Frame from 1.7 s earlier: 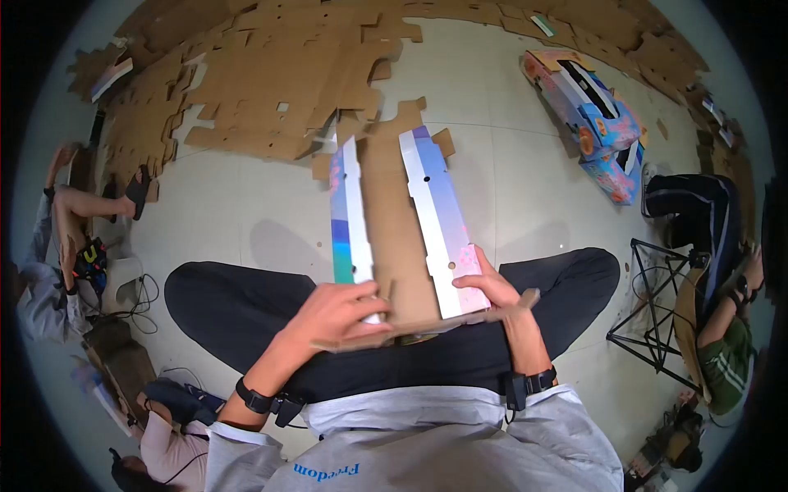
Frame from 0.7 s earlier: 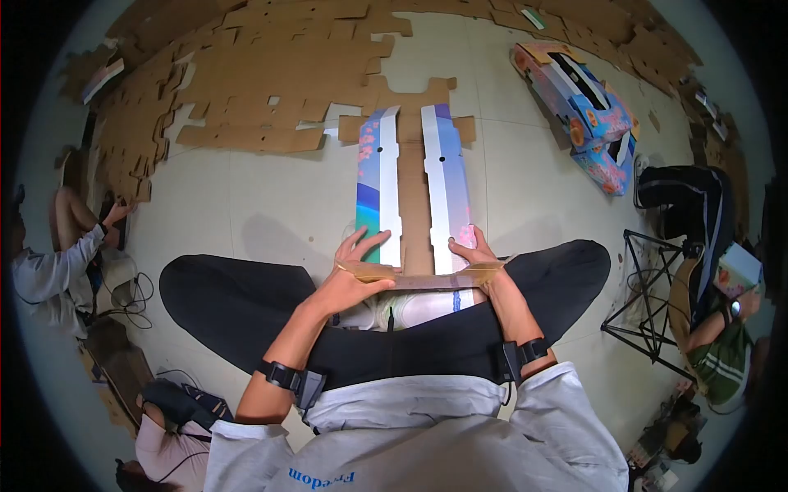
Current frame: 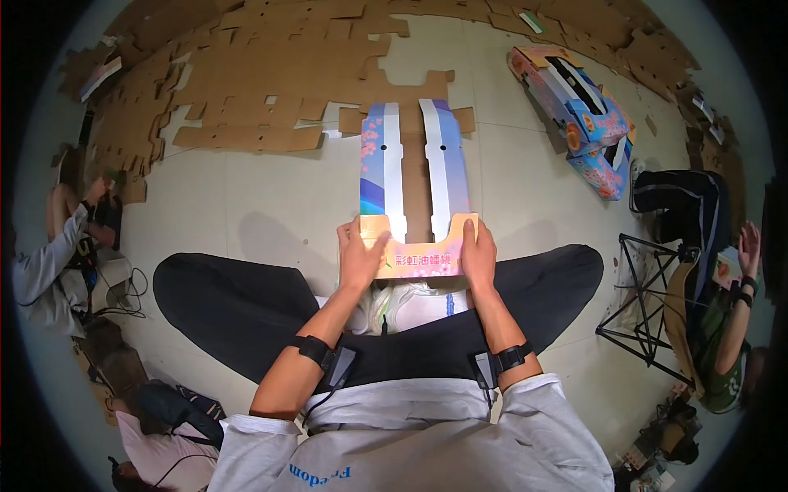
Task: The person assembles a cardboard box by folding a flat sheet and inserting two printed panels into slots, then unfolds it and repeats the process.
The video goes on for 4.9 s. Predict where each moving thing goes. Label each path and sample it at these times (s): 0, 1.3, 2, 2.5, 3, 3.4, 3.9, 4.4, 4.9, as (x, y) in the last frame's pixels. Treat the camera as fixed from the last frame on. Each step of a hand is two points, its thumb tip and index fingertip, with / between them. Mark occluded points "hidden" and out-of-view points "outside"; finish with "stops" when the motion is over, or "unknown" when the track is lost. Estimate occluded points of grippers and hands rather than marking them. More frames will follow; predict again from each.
printed peach cardboard box: (415, 184) (412, 188) (438, 177) (443, 221) (438, 231) (408, 239) (447, 204) (426, 196) (427, 203)
left hand: (385, 235)/(362, 217) (374, 215)/(365, 203) (368, 304)/(351, 236) (343, 406)/(367, 373) (398, 393)/(408, 376) (347, 427)/(346, 384) (315, 371)/(247, 321) (293, 378)/(286, 372) (271, 373)/(250, 296)
right hand: (469, 221)/(475, 216) (455, 223)/(469, 219) (492, 286)/(505, 255) (526, 346)/(534, 310) (521, 403)/(538, 340) (514, 386)/(526, 328) (517, 369)/(534, 306) (513, 362)/(524, 299) (513, 363)/(527, 292)

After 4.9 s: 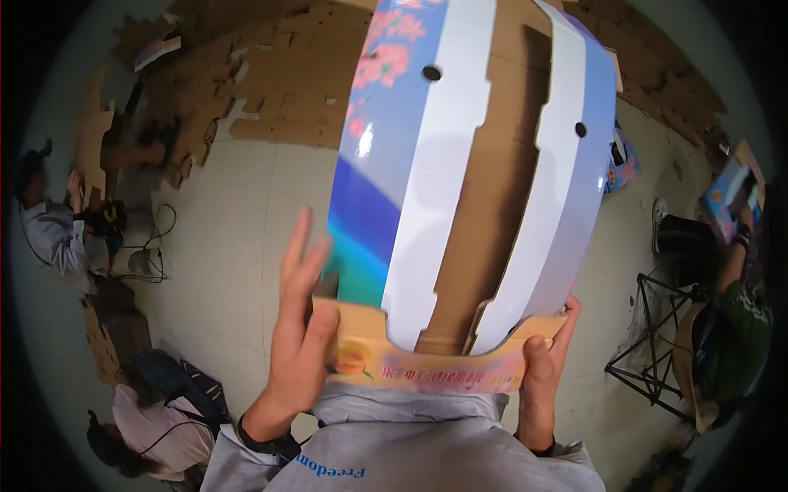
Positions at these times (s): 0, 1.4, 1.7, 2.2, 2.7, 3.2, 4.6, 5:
printed peach cardboard box: (480, 191) (453, 228) (458, 229) (463, 252) (454, 247) (457, 248) (456, 271) (462, 265)
left hand: (330, 309)/(324, 242) (423, 394)/(423, 371) (448, 398)/(460, 370) (445, 185)/(406, 152) (313, 152)/(323, 144) (341, 70)/(343, 32) (370, 186)/(371, 119) (416, 355)/(457, 304)
right hand: (536, 340)/(549, 292) (474, 400)/(483, 388) (525, 200)/(566, 116) (542, 180)/(551, 176) (586, 135)/(573, 131) (581, 124)/(571, 97) (598, 191)/(603, 167) (496, 315)/(528, 262)

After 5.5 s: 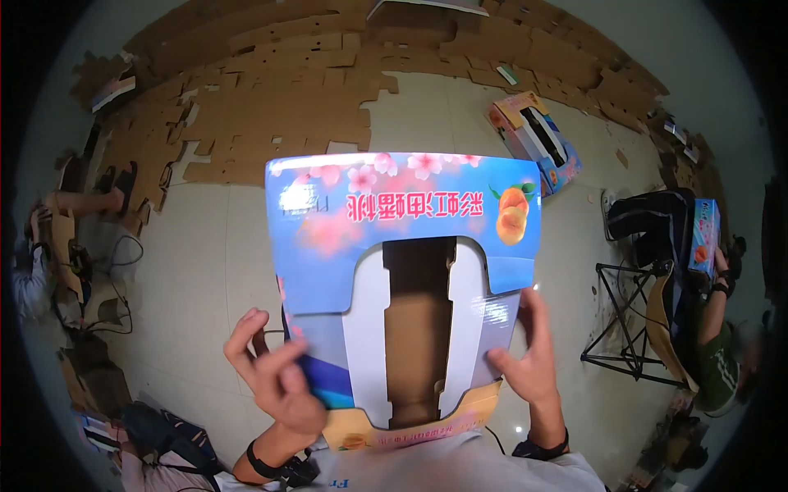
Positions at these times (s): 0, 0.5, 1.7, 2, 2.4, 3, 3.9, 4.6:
printed peach cardboard box: (410, 295) (478, 255) (565, 131) stops
printed peach cardboard box: (246, 141) (246, 141) (246, 141) (246, 141) (311, 82) (370, 61) (380, 291) (191, 297)
left hand: (301, 352)/(297, 330) (335, 319)/(342, 301) (296, 226)/(302, 223) (296, 179)/(300, 187) (285, 152)/(291, 150) (264, 42)/(308, 40) (165, 434)/(163, 367) (218, 391)/(229, 368)
right hand: (481, 350)/(519, 287) (544, 310)/(561, 271) (433, 248)/(476, 199) (422, 249)/(464, 200) (424, 240)/(464, 192) (425, 235)/(462, 197) (518, 345)/(603, 272) (334, 184)/(351, 132)

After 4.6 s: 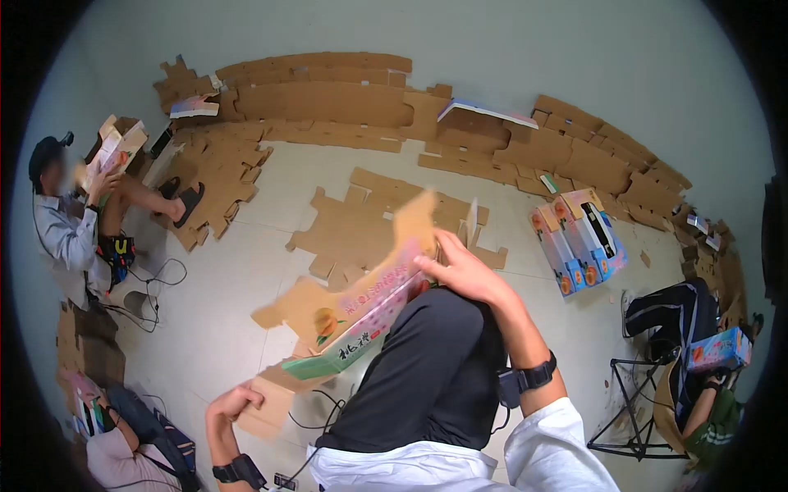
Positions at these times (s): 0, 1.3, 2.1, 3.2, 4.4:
printed peach cardboard box: (363, 301) (422, 297) (441, 300) (478, 303) (473, 303)
left hand: (254, 405)/(268, 391) (217, 347)/(226, 308) (300, 381)/(280, 366) (358, 460)/(394, 452) (379, 443)/(393, 439)
right hand: (418, 263)/(430, 226) (511, 400)/(511, 384) (476, 427)/(475, 405) (472, 443)/(465, 422) (544, 421)/(543, 398)

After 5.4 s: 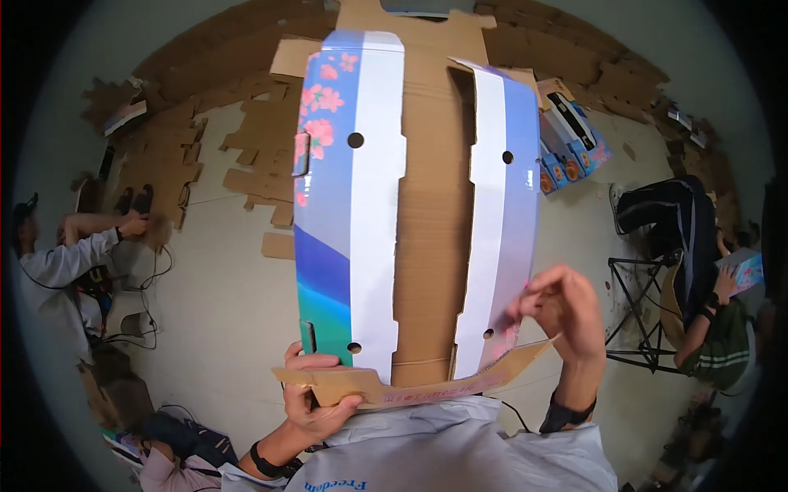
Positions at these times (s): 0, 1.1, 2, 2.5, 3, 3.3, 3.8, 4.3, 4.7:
printed peach cardboard box: (425, 221) (421, 215) (418, 215) (424, 221) (429, 222) (428, 224) (424, 226) (427, 237) (423, 272)
left hand: (369, 401)/(322, 364) (332, 365)/(326, 329) (344, 378)/(348, 377) (334, 360)/(361, 348) (358, 358)/(371, 357) (348, 361)/(357, 366) (343, 366)/(348, 376) (339, 378)/(353, 380) (365, 417)/(349, 391)
right hand: (559, 288)/(522, 283) (496, 309)/(501, 279) (500, 315)/(497, 288) (508, 315)/(504, 289) (511, 324)/(507, 293) (508, 323)/(506, 291) (509, 326)/(507, 291) (507, 338)/(514, 299) (482, 389)/(506, 343)

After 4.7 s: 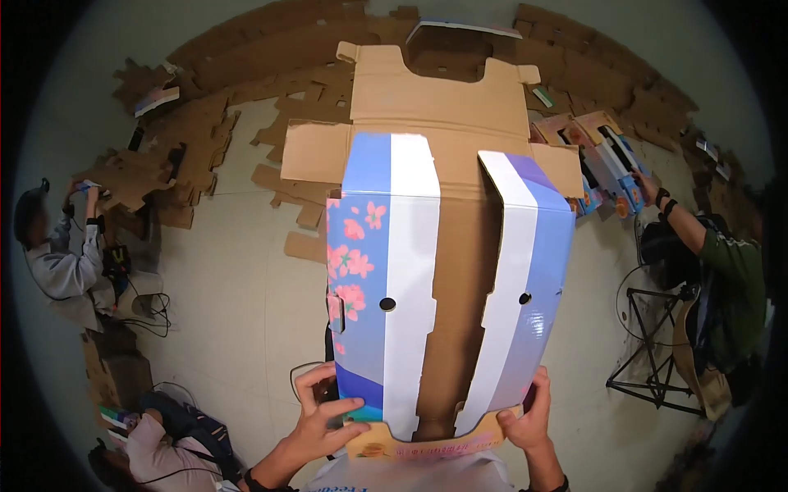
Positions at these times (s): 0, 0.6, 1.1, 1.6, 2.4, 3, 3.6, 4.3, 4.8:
printed peach cardboard box: (449, 289) (425, 315) (413, 311) (424, 302) (449, 339) (447, 326) (442, 326) (435, 319) (440, 317)
left hand: (373, 427)/(361, 400) (373, 305)/(364, 271) (295, 220)/(299, 219) (293, 169)/(297, 139) (304, 266)/(344, 228) (344, 248)/(321, 196) (409, 356)/(425, 318) (336, 475)/(327, 473) (357, 448)/(328, 421)
right hand: (494, 411)/(522, 367) (454, 238)/(476, 208) (569, 175)/(561, 162) (489, 146)/(495, 107) (552, 224)/(535, 181) (540, 218)/(548, 197) (481, 333)/(518, 263) (519, 437)/(530, 397) (530, 415)/(537, 387)

